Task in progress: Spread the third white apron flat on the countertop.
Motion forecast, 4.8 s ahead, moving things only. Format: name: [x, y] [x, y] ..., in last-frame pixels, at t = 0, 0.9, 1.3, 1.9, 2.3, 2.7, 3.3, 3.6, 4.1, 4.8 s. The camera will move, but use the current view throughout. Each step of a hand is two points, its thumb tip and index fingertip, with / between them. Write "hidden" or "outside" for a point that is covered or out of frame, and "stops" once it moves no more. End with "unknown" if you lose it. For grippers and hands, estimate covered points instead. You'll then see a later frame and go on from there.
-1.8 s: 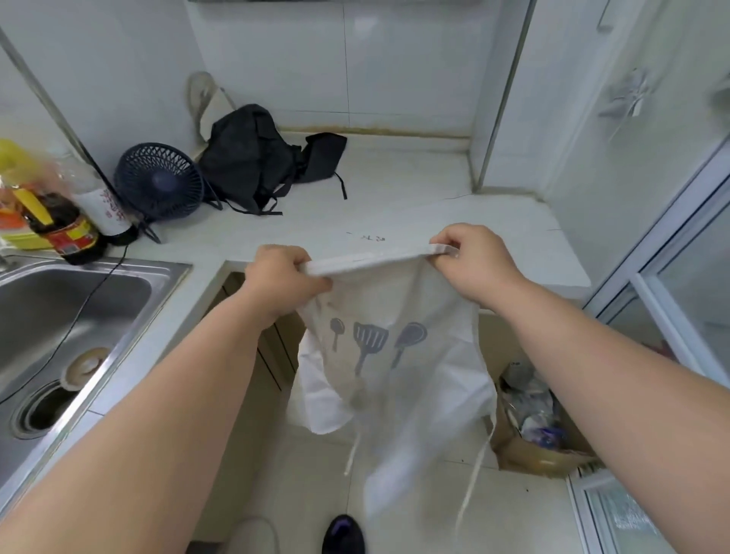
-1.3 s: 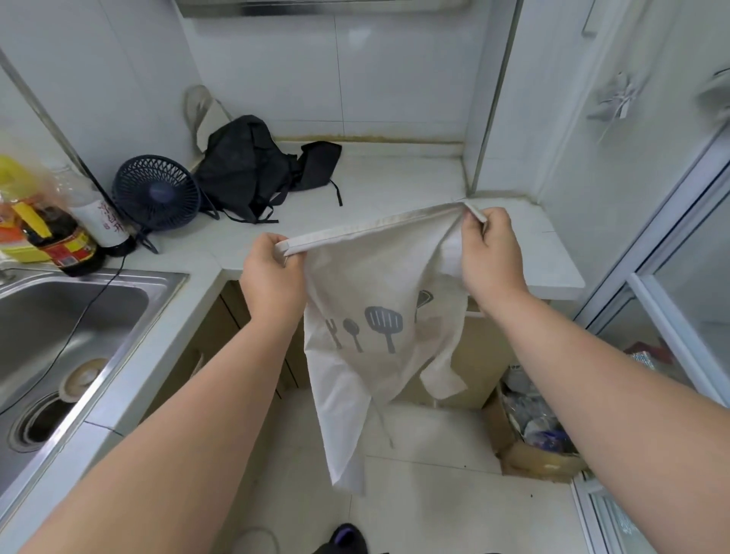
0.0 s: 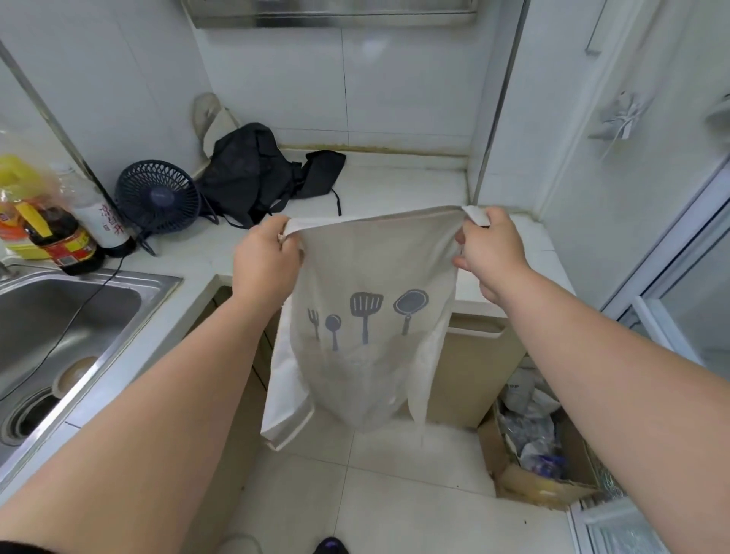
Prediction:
white apron with utensil print: [367, 320] [382, 201] [366, 196] [368, 234] [369, 227] [370, 232] [372, 234] [375, 237] [370, 231] [363, 233]
left hand: [283, 233]/[294, 236] [331, 97]/[323, 79] [352, 130]/[329, 108] [351, 222]/[361, 219] [355, 204]/[353, 195] [356, 224]/[343, 213] [386, 216]/[386, 214] [380, 214]/[382, 206] [376, 205]/[379, 193] [326, 220]/[324, 213]
right hand: [466, 225]/[462, 221] [432, 94]/[430, 94] [405, 129]/[435, 107] [371, 217]/[378, 213] [361, 215]/[364, 219] [414, 176]/[415, 178] [392, 221]/[394, 219] [392, 222]/[394, 220] [389, 224]/[391, 223] [367, 219]/[382, 218]

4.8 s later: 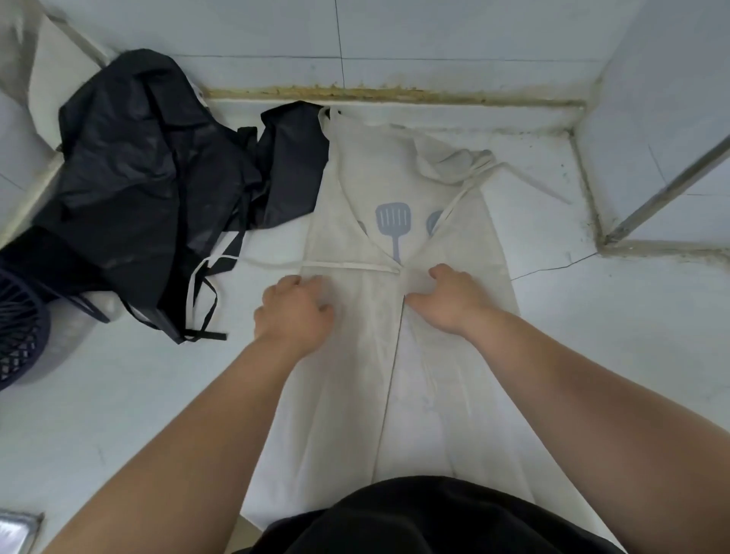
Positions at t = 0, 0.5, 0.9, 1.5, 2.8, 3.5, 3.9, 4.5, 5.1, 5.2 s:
white apron with utensil print: [399, 320] [398, 334] [396, 375] [395, 406] [419, 418] [426, 428] [434, 423] [426, 435] [423, 396] [423, 394]
left hand: [324, 301]/[317, 273] [317, 327]/[299, 298] [260, 448]/[264, 418] [245, 514]/[255, 521] [321, 512]/[309, 529] [343, 531]/[318, 467] [395, 553]/[405, 489] [397, 551]/[408, 491] [450, 531]/[454, 460] [446, 525]/[454, 470]
right hand: [408, 293]/[430, 271] [412, 329]/[430, 299] [369, 427]/[413, 460] [324, 513]/[372, 488] [433, 490]/[444, 457] [474, 531]/[498, 491] [481, 548]/[537, 549] [442, 508]/outside [480, 521]/[461, 459] [491, 516]/[478, 461]

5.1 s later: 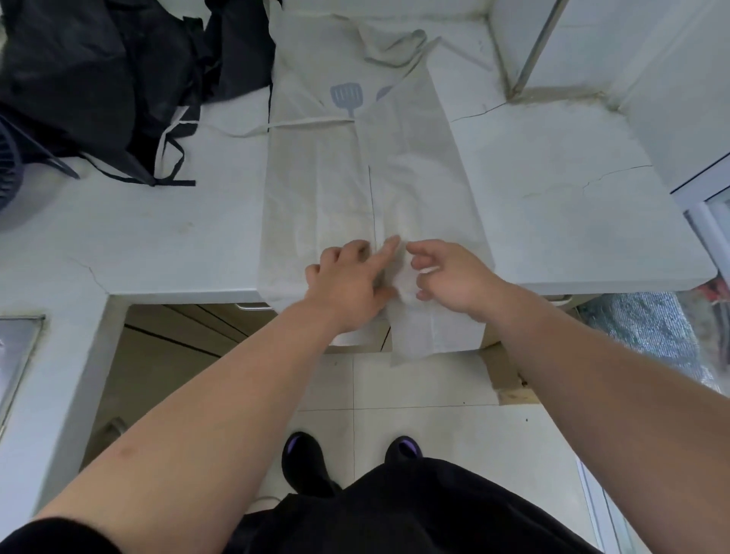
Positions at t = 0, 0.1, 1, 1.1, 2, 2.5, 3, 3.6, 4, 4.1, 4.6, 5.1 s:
white apron with utensil print: [367, 183] [367, 183] [384, 189] [382, 191] [379, 185] [384, 175] [387, 175] [390, 170] [396, 164] [397, 166] [391, 164] [390, 162]
left hand: [396, 281]/[396, 237] [393, 280]/[398, 249] [381, 278]/[400, 248] [381, 279]/[400, 248] [386, 267]/[390, 245] [373, 228]/[371, 203] [393, 151]/[388, 136] [398, 145]/[398, 131] [399, 150]/[402, 129] [399, 149]/[393, 124] [374, 123]/[372, 118] [373, 116]/[367, 110]
right hand: [419, 276]/[404, 244] [427, 270]/[417, 242] [470, 287]/[461, 298] [472, 280]/[468, 295] [438, 286]/[449, 247] [446, 199]/[455, 179] [426, 122]/[461, 112] [479, 131]/[478, 132] [432, 145]/[451, 125] [434, 146]/[455, 126] [404, 112]/[407, 85] [413, 128]/[435, 108]

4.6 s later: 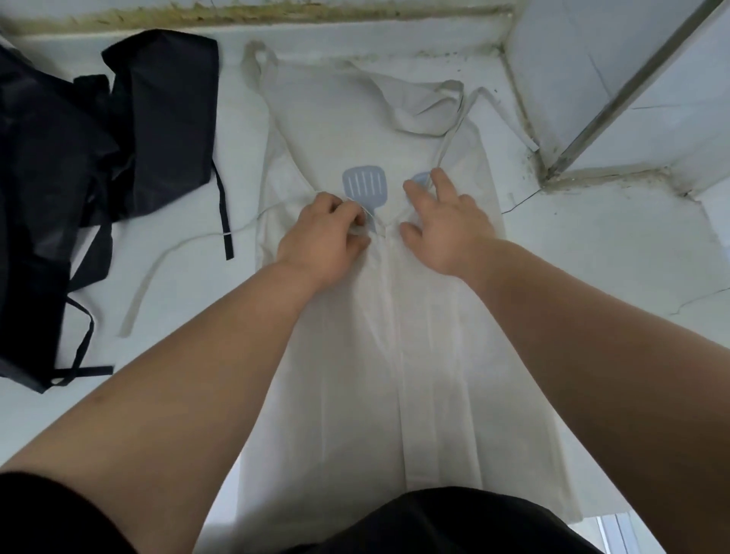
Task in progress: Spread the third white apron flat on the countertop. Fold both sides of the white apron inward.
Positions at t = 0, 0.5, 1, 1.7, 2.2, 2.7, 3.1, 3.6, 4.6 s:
white apron with utensil print: [390, 286] [389, 284] [390, 288] [388, 280] [391, 277] [387, 280] [381, 291] [382, 290] [380, 350]
left hand: [363, 233]/[359, 219] [361, 222]/[352, 212] [376, 233]/[387, 222] [367, 234]/[366, 237] [367, 233]/[362, 240] [296, 246]/[297, 227] [355, 277]/[331, 228] [350, 264]/[325, 214] [335, 429]/[294, 376]
right hand: [404, 219]/[405, 175] [418, 241]/[444, 201] [430, 183]/[443, 182] [447, 192]/[441, 195] [443, 148]/[452, 151] [537, 189]/[592, 213] [401, 262]/[436, 214] [423, 262]/[458, 222] [422, 411]/[442, 343]

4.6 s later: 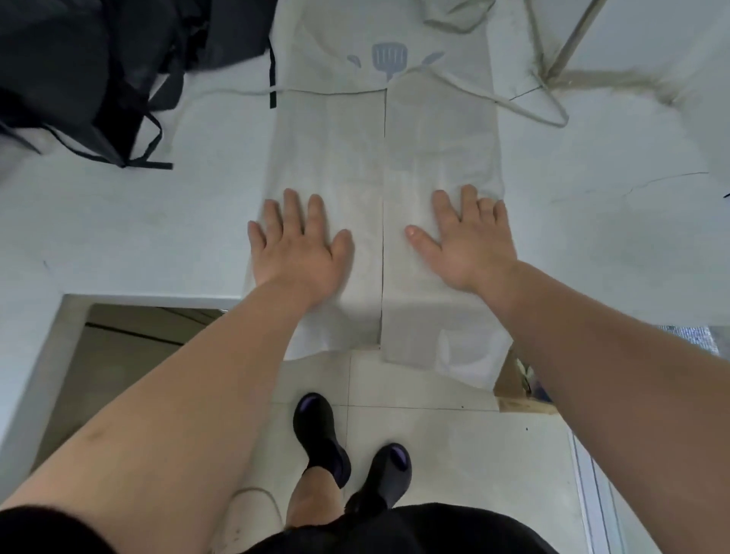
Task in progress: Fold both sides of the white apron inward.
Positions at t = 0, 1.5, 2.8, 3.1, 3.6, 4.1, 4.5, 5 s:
white apron with utensil print: [384, 171] [381, 199] [379, 154] [371, 150] [367, 148] [368, 144] [366, 145] [364, 152]
left hand: [339, 229]/[312, 192] [263, 306]/[264, 312] [233, 246]/[232, 285] [231, 239]/[230, 268] [241, 222]/[229, 255] [248, 215]/[239, 241] [243, 232]/[221, 251] [288, 290]/[287, 249]
right hand: [412, 226]/[437, 190] [486, 321]/[483, 311] [516, 259]/[516, 287] [493, 257]/[483, 266] [470, 254]/[495, 272] [480, 250]/[484, 279] [476, 272]/[494, 284] [424, 321]/[453, 262]

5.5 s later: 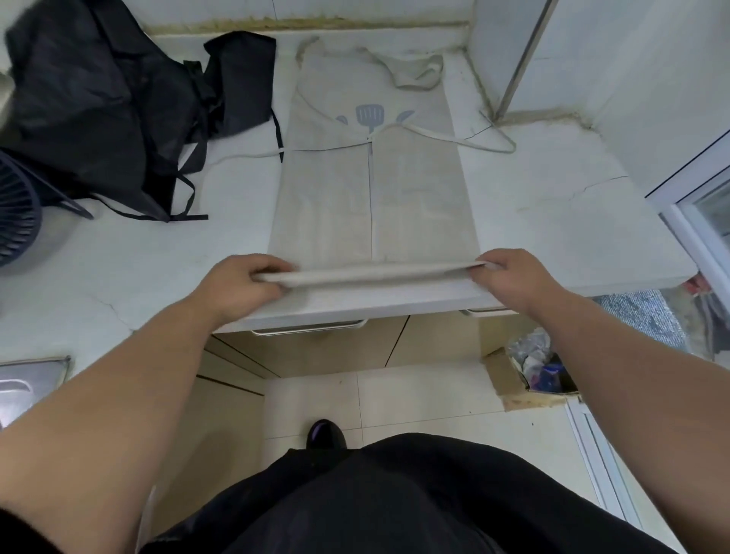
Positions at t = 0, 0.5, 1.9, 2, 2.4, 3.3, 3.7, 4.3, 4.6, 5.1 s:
white apron with utensil print: [372, 171] [370, 165] [365, 164] [364, 163] [366, 143] [369, 134] [368, 135] [367, 137] [369, 141] [368, 120]
left hand: [283, 284]/[294, 267] [274, 239]/[267, 255] [321, 244]/[316, 216] [354, 263]/[348, 226] [331, 246]/[349, 235] [288, 182]/[279, 187] [370, 216]/[364, 185] [349, 227]/[331, 183] [321, 230]/[326, 200] [313, 183]/[305, 180]
right hand: [469, 264]/[464, 269] [465, 240]/[475, 257] [408, 242]/[435, 218] [372, 267]/[390, 225] [374, 224]/[384, 237] [433, 195]/[460, 182] [372, 212]/[386, 183] [391, 212]/[418, 188] [396, 233]/[410, 192] [428, 194]/[421, 196]

